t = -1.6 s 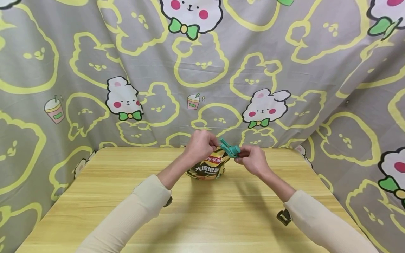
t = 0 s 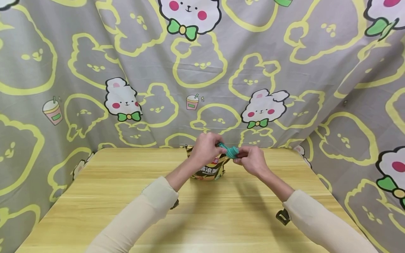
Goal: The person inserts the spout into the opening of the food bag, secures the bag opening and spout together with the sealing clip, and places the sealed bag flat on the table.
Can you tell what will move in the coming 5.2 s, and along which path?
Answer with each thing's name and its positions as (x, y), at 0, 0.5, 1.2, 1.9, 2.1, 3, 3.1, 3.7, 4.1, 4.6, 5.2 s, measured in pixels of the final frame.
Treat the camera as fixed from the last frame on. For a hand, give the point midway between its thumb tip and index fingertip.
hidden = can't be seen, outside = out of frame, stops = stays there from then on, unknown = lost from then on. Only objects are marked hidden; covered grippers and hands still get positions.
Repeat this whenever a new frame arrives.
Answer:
left hand: (226, 150) (226, 151) (226, 150) (225, 150) (224, 149) (224, 148) (225, 149) (224, 146) (219, 146) (208, 143) (191, 141)
right hand: (235, 158) (234, 158) (234, 158) (226, 157) (225, 156) (225, 155) (225, 154) (225, 152) (226, 151) (228, 152) (235, 157)

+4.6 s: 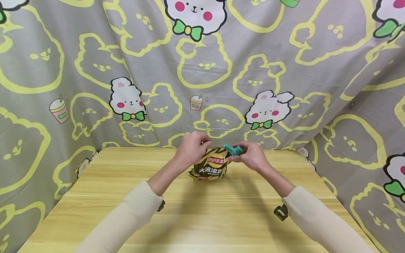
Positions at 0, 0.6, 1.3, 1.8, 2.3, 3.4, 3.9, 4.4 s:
teal sealing clip with spout: (234, 150) (235, 153) (234, 152) (235, 152) (234, 150) (231, 143) (230, 142) (227, 138)
left hand: (212, 144) (195, 141) (190, 160) (193, 169) (196, 168) (196, 164) (196, 169) (195, 165)
right hand: (232, 153) (239, 158) (235, 170) (226, 171) (224, 169) (223, 164) stops

